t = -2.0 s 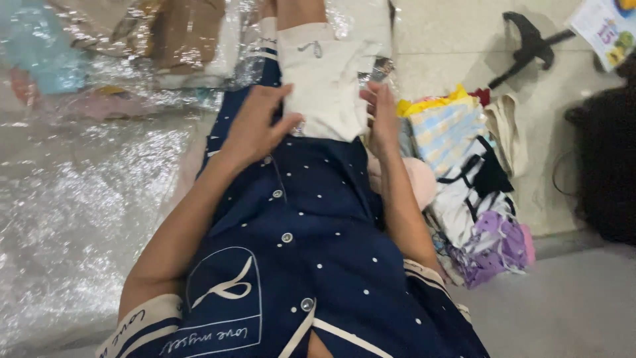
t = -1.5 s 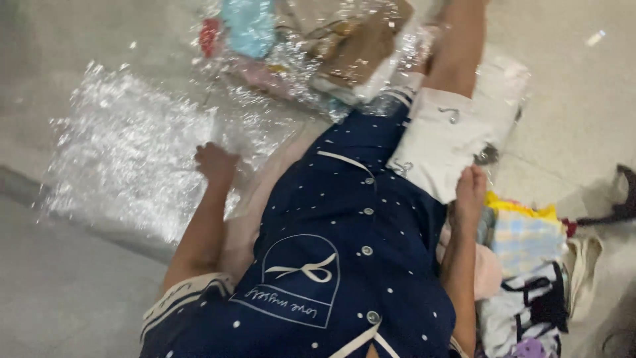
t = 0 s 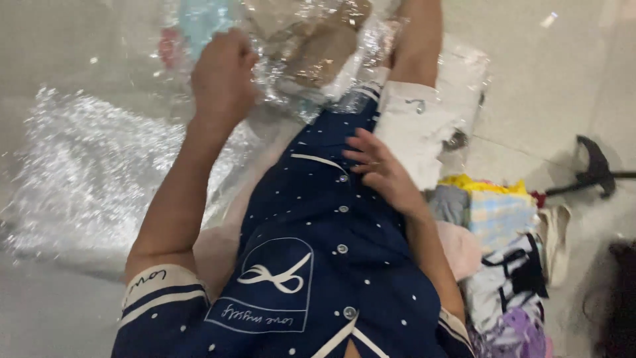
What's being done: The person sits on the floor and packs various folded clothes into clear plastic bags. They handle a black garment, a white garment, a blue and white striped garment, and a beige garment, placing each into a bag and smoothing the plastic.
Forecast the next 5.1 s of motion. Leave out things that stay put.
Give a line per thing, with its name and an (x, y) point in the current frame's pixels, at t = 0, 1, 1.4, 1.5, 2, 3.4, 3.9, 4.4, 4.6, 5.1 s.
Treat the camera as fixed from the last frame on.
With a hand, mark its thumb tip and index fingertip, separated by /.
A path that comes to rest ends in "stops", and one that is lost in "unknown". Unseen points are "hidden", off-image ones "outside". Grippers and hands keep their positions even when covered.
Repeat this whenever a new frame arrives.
white garment with bow print: (409, 129) (409, 129) (409, 129) (409, 129) (409, 129) (454, 148) (431, 82) (423, 64) (415, 65) (419, 58)
clear plastic bag: (268, 55) (475, 70) (485, 71) (485, 77) (554, 59) (523, 83) (485, 100) (456, 98) (437, 102) (447, 94)
left hand: (250, 61)/(245, 59) (411, 139)/(437, 113) (426, 127)/(435, 121) (429, 123)/(436, 119) (441, 67)/(456, 57) (454, 131)/(472, 120) (453, 192)/(470, 189) (391, 128)/(374, 93) (350, 100)/(341, 97) (348, 82)/(355, 84)
right hand: (367, 178)/(364, 132) (429, 144)/(449, 116) (432, 129)/(442, 113) (436, 127)/(440, 112) (426, 138)/(463, 109) (450, 152)/(448, 139) (440, 98)/(433, 90) (444, 174)/(440, 175) (562, 185)/(558, 178) (496, 82)/(486, 89)

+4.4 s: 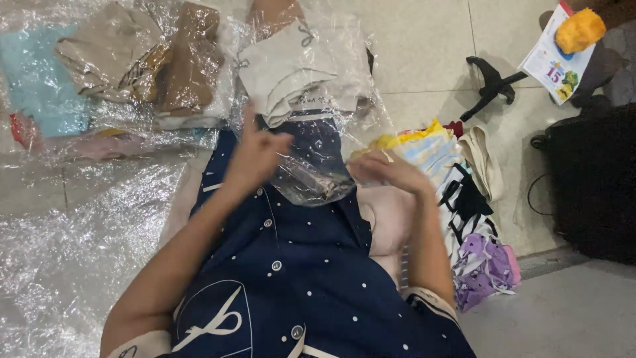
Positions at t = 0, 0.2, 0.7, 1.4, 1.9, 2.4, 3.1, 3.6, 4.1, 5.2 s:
white garment with bow print: (286, 72) (288, 71) (287, 64) (284, 125) (286, 122) (284, 120) (282, 126) (289, 121) (337, 52) (343, 57)
clear plastic bag: (303, 104) (305, 104) (300, 99) (283, 118) (286, 118) (284, 115) (287, 117) (292, 113) (336, 60) (345, 65)
blue and yellow plaid garment: (432, 154) (432, 154) (432, 154) (432, 154) (432, 154) (432, 154) (432, 154) (432, 154) (432, 154) (459, 149)
left hand: (286, 141)/(258, 113) (243, 128)/(236, 127) (235, 111)/(244, 109) (221, 164)/(229, 173) (297, 135)/(282, 93) (294, 134)/(278, 95) (241, 142)/(224, 144) (241, 124)/(235, 119) unknown
right hand: (354, 158)/(357, 158) (452, 125)/(449, 119) (362, 59)/(358, 67) (356, 153)/(359, 162) (295, 121)/(295, 91) (292, 115)/(293, 87) (327, 120)/(339, 106) (336, 130)/(342, 136) (347, 87)/(342, 85) (435, 163)/(440, 155)

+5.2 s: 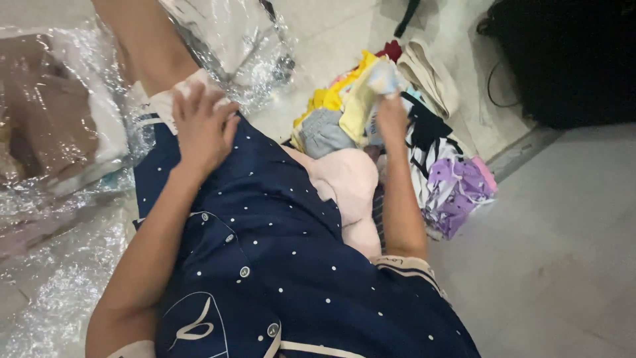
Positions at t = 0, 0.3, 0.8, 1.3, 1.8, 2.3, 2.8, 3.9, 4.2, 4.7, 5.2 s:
blue and yellow plaid garment: (386, 80) (325, 76) (170, 140) (134, 136) (130, 157) (154, 152) (164, 144) (185, 123) (182, 134) (185, 134) (181, 145)
left hand: (238, 115)/(234, 105) (234, 124)/(236, 100) (134, 137)/(192, 124) (174, 133)/(201, 141) (145, 176)/(151, 157) (47, 205)/(90, 176) (91, 193)/(85, 187) (68, 238)/(28, 239) (121, 314)/(104, 332) (75, 341)/(73, 348) outside
right hand: (383, 97)/(387, 85) (386, 73)/(362, 65) (193, 168)/(193, 103) (163, 144)/(170, 89) (222, 104)/(195, 90) (280, 72)/(273, 62) (190, 156)/(175, 129) (225, 114)/(221, 89) (220, 123)/(216, 97) (220, 124)/(217, 98) (220, 133)/(214, 103)

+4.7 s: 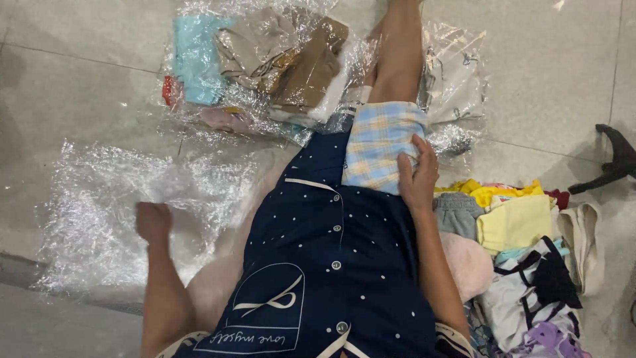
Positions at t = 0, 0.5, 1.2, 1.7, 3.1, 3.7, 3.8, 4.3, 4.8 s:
blue and yellow plaid garment: (384, 146) (385, 153) (410, 160) (410, 160) (410, 160) (410, 160) (410, 160) (410, 160) (389, 168)
clear plastic bag: (134, 214) (83, 116) (307, 70) (382, 106) (441, 80) (441, 66) (463, 61) (471, 120) (495, 99)
left hand: (159, 207)/(153, 210) (66, 136)/(62, 137) (216, 70)/(210, 60) unknown
right hand: (402, 155)/(414, 138) (404, 162)/(421, 142) (372, 160)/(398, 121) (442, 152)/(436, 150) (433, 145)/(440, 128) (457, 90)/(448, 75) (424, 100)/(415, 89) (481, 162)/(475, 145) (421, 168)/(441, 158)

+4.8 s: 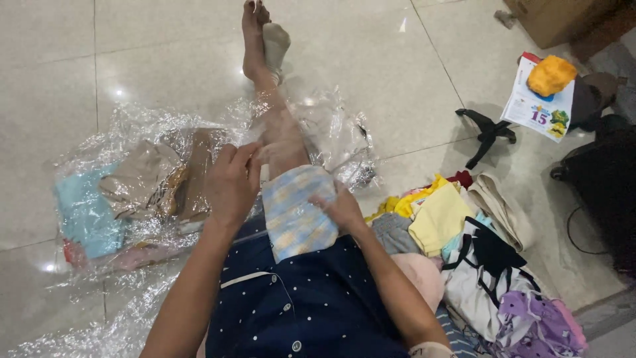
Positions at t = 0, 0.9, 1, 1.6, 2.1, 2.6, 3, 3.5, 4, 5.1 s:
blue and yellow plaid garment: (300, 212) (326, 225) (329, 224) (322, 209) (328, 219) (314, 187) (256, 147) (258, 155) (254, 133) (284, 197)
clear plastic bag: (283, 144) (287, 150) (281, 151) (269, 157) (271, 168) (280, 182) (268, 197) (277, 196) (263, 175) (281, 190)
left hand: (257, 155)/(258, 147) (296, 179)/(303, 165) (296, 173)/(301, 160) (289, 167)/(287, 150) (299, 176)/(295, 158) (312, 188)/(310, 164) (327, 234)/(326, 217) (224, 222)/(215, 217) (202, 185)/(217, 186) (291, 195)/(273, 164)
right hand: (314, 201)/(329, 184) (355, 224)/(347, 220) (359, 223)/(351, 219) (343, 205)/(335, 201) (344, 211)/(336, 209) (329, 196)/(319, 192) (284, 178)/(281, 152) (383, 168)/(371, 162) (322, 127)/(321, 132) (286, 183)/(282, 158)

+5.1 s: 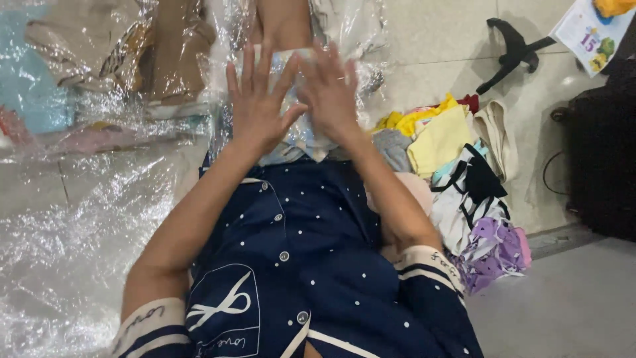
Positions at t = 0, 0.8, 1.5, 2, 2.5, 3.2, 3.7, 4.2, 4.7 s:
blue and yellow plaid garment: (293, 109) (290, 116) (320, 58) (341, 48) (330, 44) (333, 31) stops
clear plastic bag: (293, 99) (291, 109) (319, 59) (339, 57) (332, 53) (336, 43) stops
beige shorts with elastic waist: (497, 137) (497, 137) (497, 137) (497, 137) (497, 137) (497, 137) (497, 137) (522, 120) (449, 75)
left hand: (304, 109)/(290, 63) (288, 122)/(269, 86) (248, 55)/(239, 38) (350, 43)/outside (350, 59)/outside (385, 96)/(390, 88) (370, 92)/(376, 89) (359, 92)/(363, 91) (392, 166)/(389, 94)
right hand: (300, 92)/(302, 57) (315, 95)/(329, 73) (395, 81)/(393, 77) (351, 90)/(351, 95) (350, 122)/(353, 119) (489, 143)/(499, 135) (482, 143)/(526, 132) (514, 149)/(524, 145) (443, 132)/(452, 124)

